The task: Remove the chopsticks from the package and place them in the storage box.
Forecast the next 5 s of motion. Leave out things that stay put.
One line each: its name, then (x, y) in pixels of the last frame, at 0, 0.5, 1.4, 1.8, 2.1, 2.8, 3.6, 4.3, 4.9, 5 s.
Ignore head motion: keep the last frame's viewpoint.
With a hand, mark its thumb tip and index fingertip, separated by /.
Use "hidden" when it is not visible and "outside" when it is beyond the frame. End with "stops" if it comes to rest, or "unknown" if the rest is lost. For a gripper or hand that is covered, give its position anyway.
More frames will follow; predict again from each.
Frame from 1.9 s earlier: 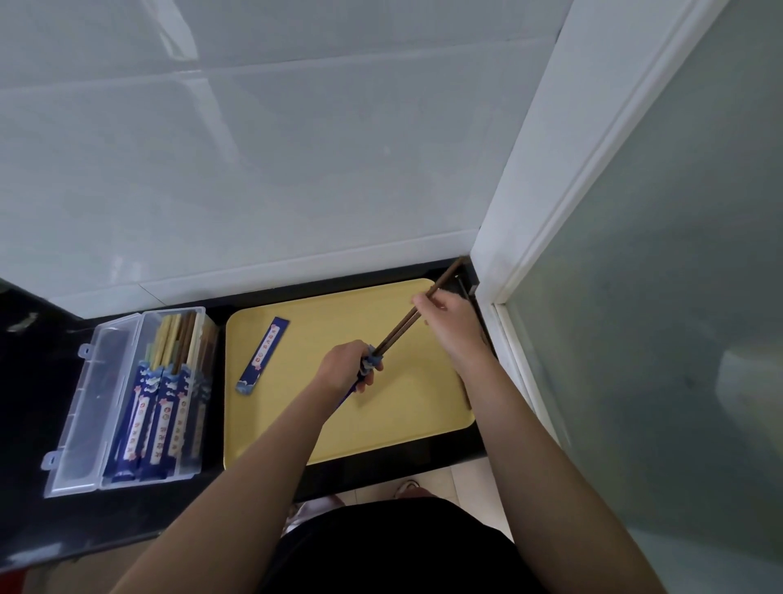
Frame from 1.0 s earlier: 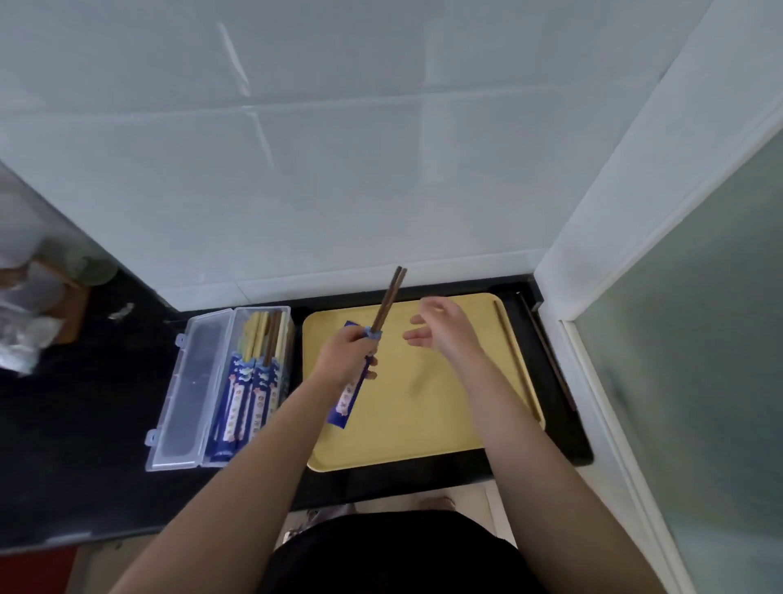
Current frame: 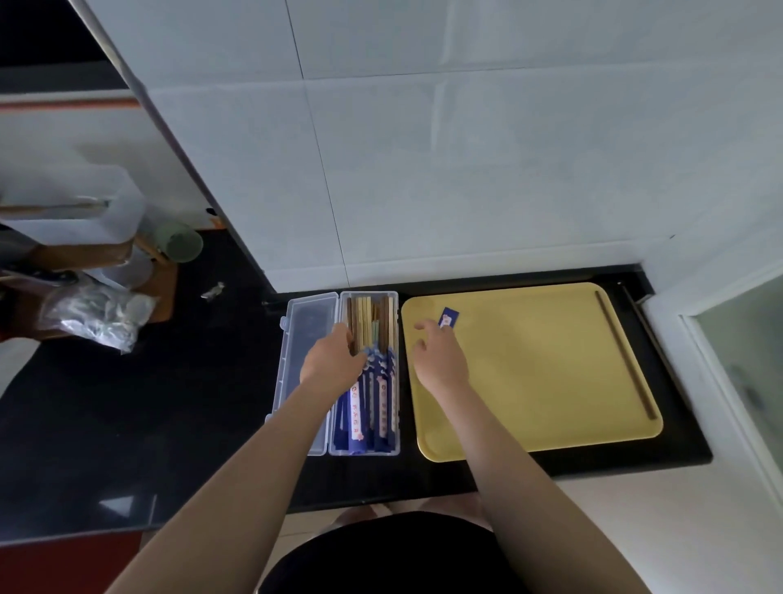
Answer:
blue paper chopstick sleeve: (447, 322) (454, 338) (575, 352) (575, 350) (563, 353) (555, 345) (581, 375) (576, 375) (559, 354) (558, 361)
brown wooden chopstick: (625, 353) (625, 353) (636, 338) (615, 341) (636, 344) (700, 288) (626, 314) (583, 303) (587, 317) (591, 328)
brown wooden chopstick: (657, 347) (657, 347) (657, 347) (657, 347) (657, 347) (655, 341) (653, 334) (615, 301) (653, 333) (658, 322)
left hand: (365, 349)/(350, 345) (367, 325)/(371, 324) (575, 354)/(566, 352) (578, 356)/(567, 350) (566, 357)/(553, 351) (554, 349)/(552, 340) (603, 351)/(592, 349) (586, 342)/(583, 342) (550, 342)/(568, 359) (548, 349)/(567, 368)
right hand: (420, 338)/(417, 319) (462, 363)/(468, 350) (643, 367)/(639, 366) (624, 370)/(625, 375) (627, 352)/(610, 340) (702, 273)/(683, 283) (657, 376)/(667, 361) (647, 344)/(650, 341) (703, 296)/(685, 304) (721, 292)/(701, 300)

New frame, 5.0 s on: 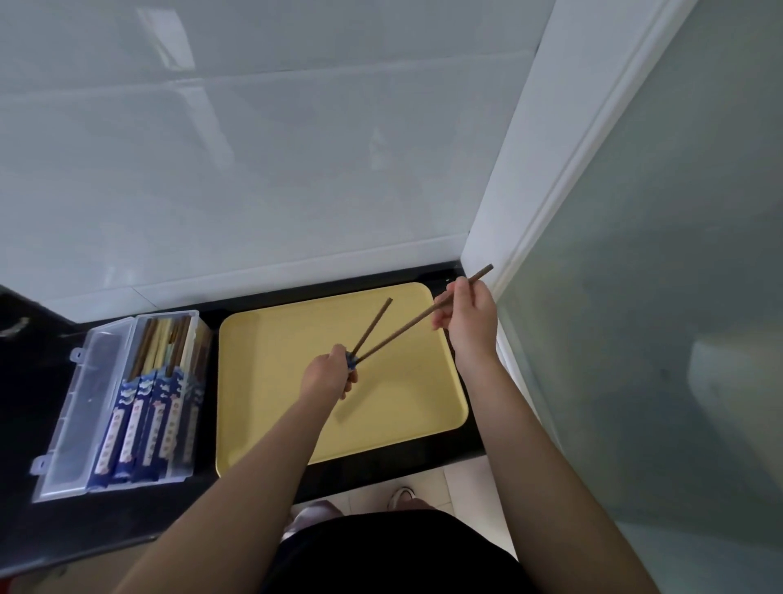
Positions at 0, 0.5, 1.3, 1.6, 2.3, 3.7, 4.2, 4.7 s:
blue paper chopstick sleeve: (350, 363) (355, 369) (357, 352) (279, 388) (145, 425) hidden hidden hidden
brown wooden chopstick: (371, 327) (380, 345) (376, 321) (295, 293) (146, 351) hidden hidden hidden
brown wooden chopstick: (423, 315) (430, 315) (385, 318) (301, 293) (151, 350) hidden hidden hidden
clear plastic storage box with hinged lid: (124, 404) (124, 404) (124, 404) (124, 404) (124, 404) (126, 401) (152, 397) (151, 393)
left hand: (340, 352)/(358, 369) (346, 355)/(360, 385) (353, 332)/(362, 356) (297, 339)/(300, 343) (131, 384)/(137, 370) (106, 360)/(120, 377) (150, 411)/(162, 367) (153, 450)/(157, 363)
right hand: (463, 281)/(447, 290) (474, 280)/(457, 288) (402, 288)/(403, 270) (313, 320)/(311, 322) (152, 383)/(162, 364) (159, 347)/(164, 366) (153, 423)/(181, 415) (154, 449)/(187, 436)

